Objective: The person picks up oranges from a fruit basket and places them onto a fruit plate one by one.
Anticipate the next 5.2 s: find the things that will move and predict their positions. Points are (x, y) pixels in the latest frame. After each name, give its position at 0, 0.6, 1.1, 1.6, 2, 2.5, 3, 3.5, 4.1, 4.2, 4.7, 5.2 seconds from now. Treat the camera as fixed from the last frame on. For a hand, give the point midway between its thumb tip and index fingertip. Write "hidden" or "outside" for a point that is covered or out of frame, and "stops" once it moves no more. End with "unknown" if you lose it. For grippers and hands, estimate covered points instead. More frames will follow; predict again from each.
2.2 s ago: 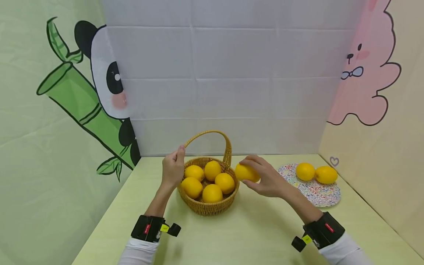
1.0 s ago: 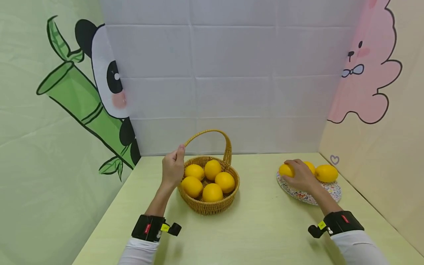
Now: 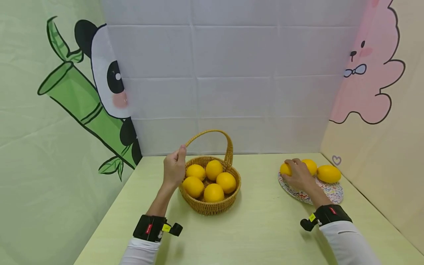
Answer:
right hand: (278, 168) (278, 166) (277, 166) (275, 162) (267, 159) (253, 158) (232, 164) (212, 177) (198, 186) (198, 187) (198, 193) (197, 194)

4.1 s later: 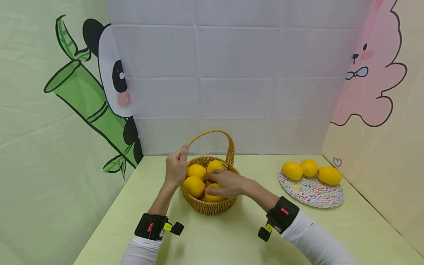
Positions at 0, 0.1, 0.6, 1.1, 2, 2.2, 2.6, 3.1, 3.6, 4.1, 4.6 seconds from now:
yellow-orange citrus fruit: (214, 194) (214, 194) (213, 192) (212, 191) (212, 190) (213, 190) (214, 188) (217, 179) (226, 174) (243, 174) (263, 174)
right hand: (200, 185) (200, 186) (199, 192) (199, 193) (199, 192) (199, 190) (200, 184) (205, 176) (215, 170) (231, 171) (251, 170)

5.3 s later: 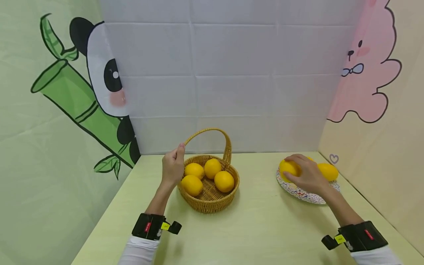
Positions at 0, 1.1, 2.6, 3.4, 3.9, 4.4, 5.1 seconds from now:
yellow-orange citrus fruit: (290, 171) (309, 172) stops
right hand: (278, 167) (297, 168) (296, 167) (274, 161) (250, 165) (224, 172) (205, 180)

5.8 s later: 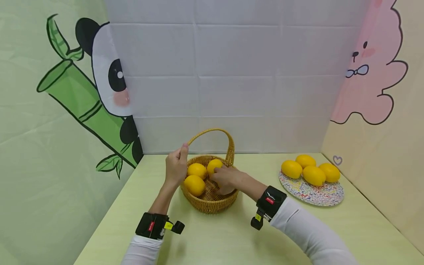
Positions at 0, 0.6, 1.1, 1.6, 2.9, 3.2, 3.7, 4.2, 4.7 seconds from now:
yellow-orange citrus fruit: (225, 185) (225, 186) (225, 186) (224, 185) (229, 176) (234, 174) (245, 172) (258, 170) (275, 167)
right hand: (208, 187) (215, 187) (216, 188) (214, 188) (218, 177) (223, 175) (234, 174) (246, 173) (263, 169)

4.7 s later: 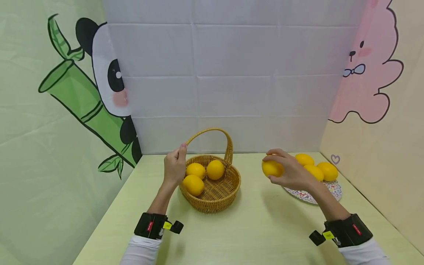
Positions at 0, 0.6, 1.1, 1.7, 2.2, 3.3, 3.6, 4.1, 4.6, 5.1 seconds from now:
yellow-orange citrus fruit: (273, 168) (301, 164) (321, 169) (332, 179) (331, 184) (331, 183) (330, 184) (329, 177) stops
right hand: (260, 170) (288, 165) (308, 167) (318, 179) (318, 182) (317, 181) (316, 179) (303, 169) (284, 163) (254, 161)

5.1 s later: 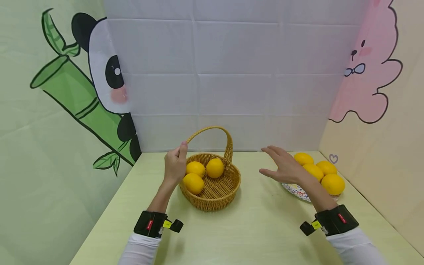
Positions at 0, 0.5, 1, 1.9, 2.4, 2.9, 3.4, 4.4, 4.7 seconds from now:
yellow-orange citrus fruit: (193, 184) (193, 184) (193, 184) (193, 184) (197, 180) (196, 179) (196, 180) (203, 176) (209, 173)
left hand: (178, 153) (177, 153) (178, 153) (186, 151) stops
right hand: (255, 160) (232, 163) (211, 169) (193, 177) (189, 179) (187, 181) (189, 181) (195, 177) (201, 173)

